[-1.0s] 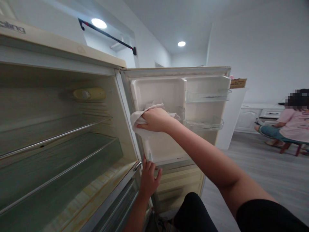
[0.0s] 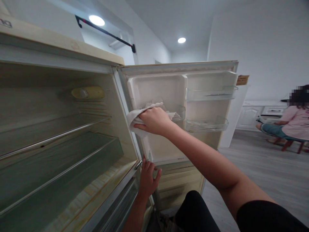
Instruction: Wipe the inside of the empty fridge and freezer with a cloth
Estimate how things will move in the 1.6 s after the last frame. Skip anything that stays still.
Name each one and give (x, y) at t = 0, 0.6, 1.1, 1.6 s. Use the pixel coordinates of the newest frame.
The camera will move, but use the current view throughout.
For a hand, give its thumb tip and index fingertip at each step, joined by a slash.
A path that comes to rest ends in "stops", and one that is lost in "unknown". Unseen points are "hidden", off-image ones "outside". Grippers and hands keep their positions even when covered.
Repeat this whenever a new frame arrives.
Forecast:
white cleaning cloth: (142, 116) (158, 118) (166, 113) (154, 119)
right hand: (134, 125)/(142, 120) (150, 121)/(161, 115) (164, 117)/(167, 115) (148, 130)/(143, 123)

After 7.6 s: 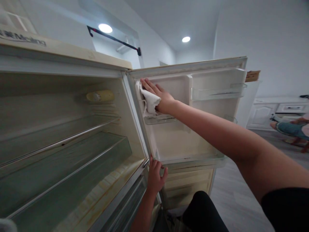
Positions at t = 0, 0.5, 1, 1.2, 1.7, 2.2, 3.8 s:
white cleaning cloth: (149, 100) (169, 101) (155, 104) (163, 101) (202, 86) (194, 99) hidden
right hand: (152, 106)/(139, 88) (171, 99)/(160, 90) (164, 104)/(147, 95) (166, 98)/(154, 92) (208, 86)/(192, 78) (197, 96)/(190, 89) unknown

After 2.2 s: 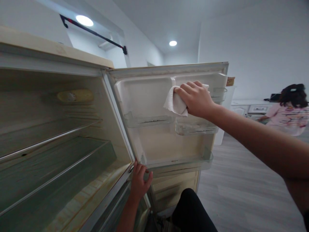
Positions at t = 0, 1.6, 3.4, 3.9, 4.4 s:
white cleaning cloth: (178, 101) hidden hidden hidden (187, 113)

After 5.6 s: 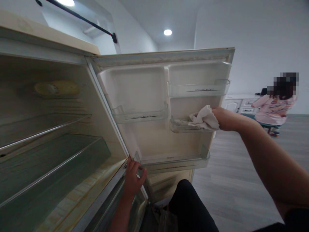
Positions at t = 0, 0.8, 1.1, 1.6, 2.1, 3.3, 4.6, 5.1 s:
white cleaning cloth: hidden (177, 128) (184, 123) (213, 112) (215, 119) (189, 133) hidden hidden

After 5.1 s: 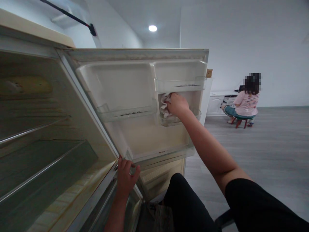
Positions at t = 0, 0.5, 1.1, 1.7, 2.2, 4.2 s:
white cleaning cloth: hidden hidden (166, 109) (148, 165) (152, 179) (130, 143)
left hand: (138, 166)/(135, 169) (139, 165)/(136, 168) (139, 166)/(136, 169) (143, 183)/(139, 164) (138, 166)/(138, 165) (140, 168)/(133, 164)

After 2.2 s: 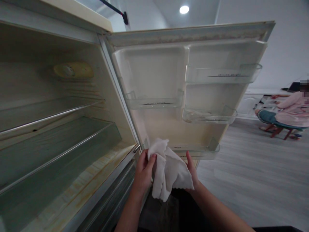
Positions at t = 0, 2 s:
white cleaning cloth: (167, 170) (150, 131)
left hand: (155, 154)/(155, 154) (155, 156)/(149, 151)
right hand: (183, 153)/(165, 160) (149, 139)/(148, 125)

